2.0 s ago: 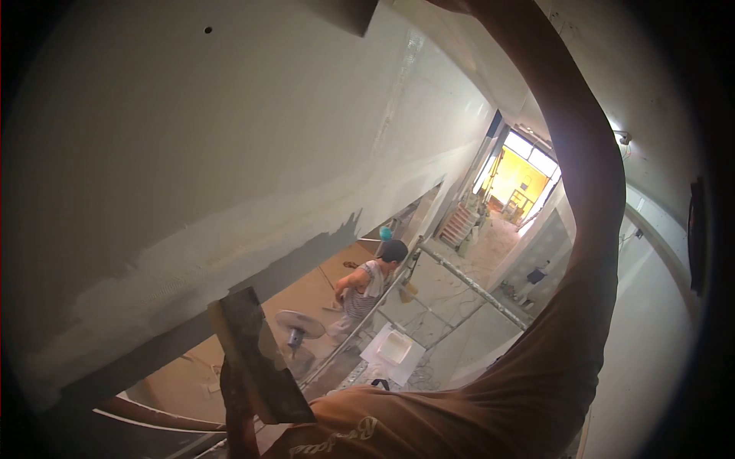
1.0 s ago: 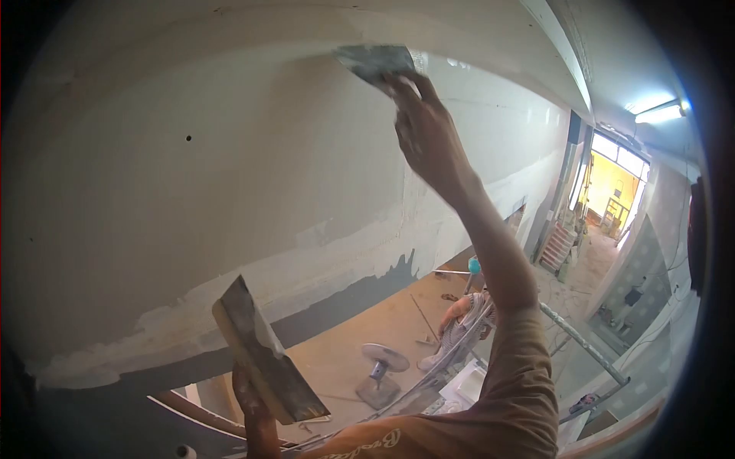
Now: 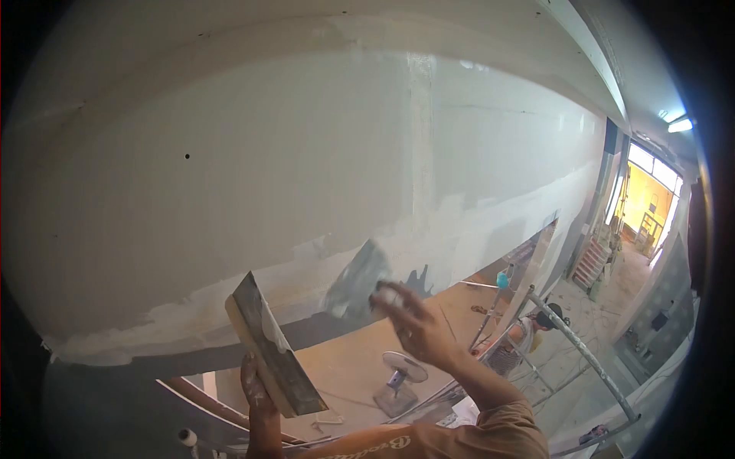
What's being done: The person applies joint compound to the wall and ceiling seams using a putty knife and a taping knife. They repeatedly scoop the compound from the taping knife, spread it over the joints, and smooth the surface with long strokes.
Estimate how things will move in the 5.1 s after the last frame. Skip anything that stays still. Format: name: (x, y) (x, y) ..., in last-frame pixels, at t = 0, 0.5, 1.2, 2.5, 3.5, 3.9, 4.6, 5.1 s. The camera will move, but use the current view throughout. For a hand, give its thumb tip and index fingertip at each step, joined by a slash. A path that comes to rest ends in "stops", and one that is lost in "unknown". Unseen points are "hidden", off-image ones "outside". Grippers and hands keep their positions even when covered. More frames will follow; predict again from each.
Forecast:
putty knife with white handle: (363, 287) (343, 73) (344, 79) (340, 375) (347, 378) (311, 374) (289, 391) (277, 377)
wide rectangular taping knife: (273, 347) (271, 365) (271, 367) (236, 408) (242, 398) (265, 395) (249, 425) (187, 386)
left hand: (251, 353)/(264, 338) (249, 371)/(254, 355) (247, 373)/(250, 357) (218, 419)/(220, 407) (238, 415)/(221, 409) (270, 420)/(248, 408) (231, 433)/(234, 424) (175, 404)/(167, 395)
right hand: (397, 318)/(373, 296) (380, 123)/(365, 88) (381, 125)/(365, 89) (375, 379)/(355, 373) (369, 378)/(358, 380) (335, 377)/(324, 381) (332, 387)/(304, 385) (304, 390)/(291, 388)

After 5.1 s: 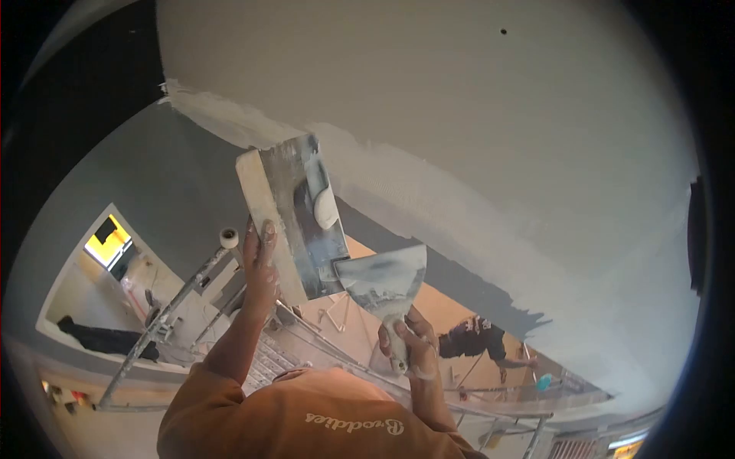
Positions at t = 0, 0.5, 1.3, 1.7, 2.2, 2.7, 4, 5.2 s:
putty knife with white handle: (387, 287) (488, 252) hidden (629, 60) (480, 20) (474, 162) hidden (459, 32)
wide rectangular taping knife: (294, 218) (357, 228) (329, 209) (328, 200) (325, 194) (318, 181) (309, 222) (255, 178)
left hand: (266, 224)/(264, 208) (321, 233)/(322, 211) (294, 211)/(297, 191) (303, 212)/(300, 188) (296, 192)/(311, 183) (285, 171)/(323, 169) (289, 209)/(305, 210) (229, 191)/(230, 174)
right hand: (399, 320)/(386, 305) (473, 294)/(471, 270) unknown

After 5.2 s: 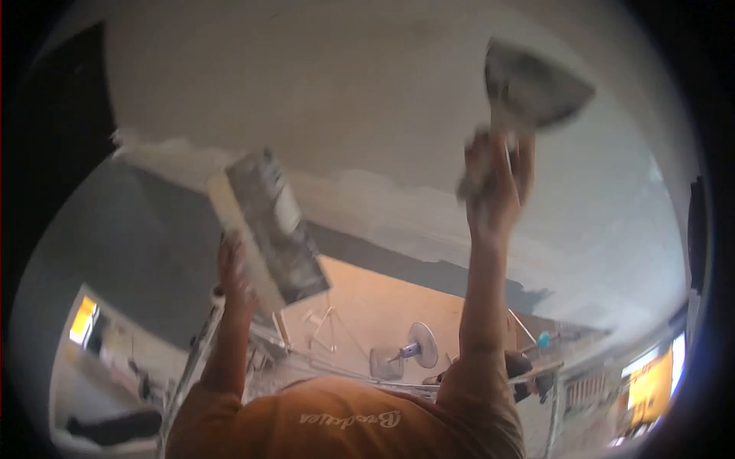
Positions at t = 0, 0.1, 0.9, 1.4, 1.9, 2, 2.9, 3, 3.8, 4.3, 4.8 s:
putty knife with white handle: (525, 98) (407, 221) (517, 201) (659, 146) (624, 93) (603, 77) (387, 265) (390, 273) (445, 250) (618, 190) (634, 156)
wide rectangular taping knife: (269, 229) (259, 217) (331, 248) (327, 261) (298, 260) (294, 258) (353, 197) (351, 203) (392, 195) (377, 227) (345, 236)
left hand: (244, 250)/(236, 229) (231, 228)/(231, 211) (307, 280)/(301, 260) (298, 270)/(290, 252) (281, 280)/(267, 259) (273, 275)/(262, 256) (331, 244)/(331, 225) (331, 243)/(331, 225) (376, 211)/(369, 188) (357, 228)/(349, 210) (328, 240)/(318, 221)
right hand: (495, 137)/(493, 121) (422, 259)/(409, 238) (513, 243)/(505, 214) (645, 135)/(650, 134) (594, 75)/(622, 90) (572, 61)/(609, 80) (398, 291)/(393, 273) (403, 298)/(398, 281) (451, 276)/(444, 262) (599, 188)/(602, 184) (617, 140)/(626, 140)

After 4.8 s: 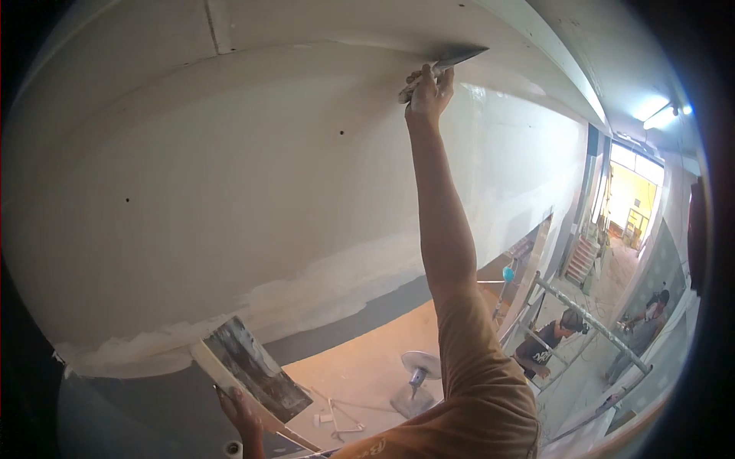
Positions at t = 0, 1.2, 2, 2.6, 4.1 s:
putty knife with white handle: (451, 61) (143, 287) (472, 92) (448, 85) (171, 136)
wide rectangular taping knife: (250, 373) (189, 378) (221, 396) (254, 392) (280, 392)
left hand: (238, 388)/(218, 376) (178, 399)/(173, 378) (222, 424)/(201, 405) (228, 398)/(234, 387) (257, 399)/(264, 389)
right hand: (424, 64)/(433, 55) (189, 305)/(168, 282) (471, 88)/(472, 88) (447, 49)/(452, 57) (140, 90)/(144, 99)

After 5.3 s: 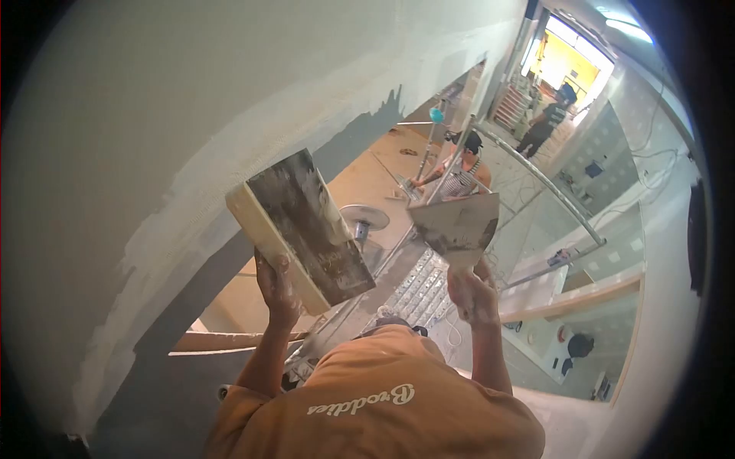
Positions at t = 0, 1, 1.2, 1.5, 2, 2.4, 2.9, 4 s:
putty knife with white handle: (459, 235) (390, 213) (379, 206) (394, 175) (359, 212) (307, 236) (206, 50) hidden
wide rectangular taping knife: (301, 232) (272, 212) (288, 218) (311, 244) (250, 270) (169, 278) (201, 306) (195, 401)
left hand: (282, 255)/(268, 229) (275, 245)/(243, 228) (292, 257)/(258, 236) (295, 264)/(278, 245) (226, 297)/(217, 276) (186, 321)/(150, 308) (204, 340)/(177, 326) (194, 425)/(178, 412)
right hand: (457, 271)/(453, 244) (422, 229)/(399, 218) (413, 217)/(389, 209) (415, 214)/(395, 198) (394, 232)/(369, 223) (355, 246)/(322, 238) (248, 124)/(209, 95) unknown

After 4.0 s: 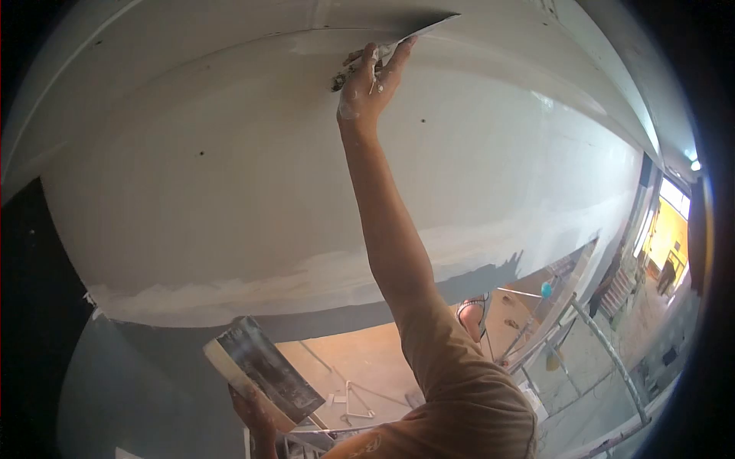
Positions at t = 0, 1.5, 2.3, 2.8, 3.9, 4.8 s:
putty knife with white handle: (411, 33) (373, 352) (497, 448) (516, 432) (519, 408) (555, 385)
wide rectangular taping knife: (263, 374) (289, 366) (470, 373) (471, 394) (489, 402) (537, 390)
left hand: (249, 383)/(236, 372) (275, 356)/(282, 350) (464, 361)/(471, 367) (468, 384)/(468, 390) (487, 394)/(484, 400) (534, 383)/(533, 386)
right hand: (369, 45)/(412, 34) (408, 373)/(384, 351) (495, 455)/(495, 450) (516, 435)/(517, 432) (514, 411)/(517, 409) (555, 393)/(557, 387)

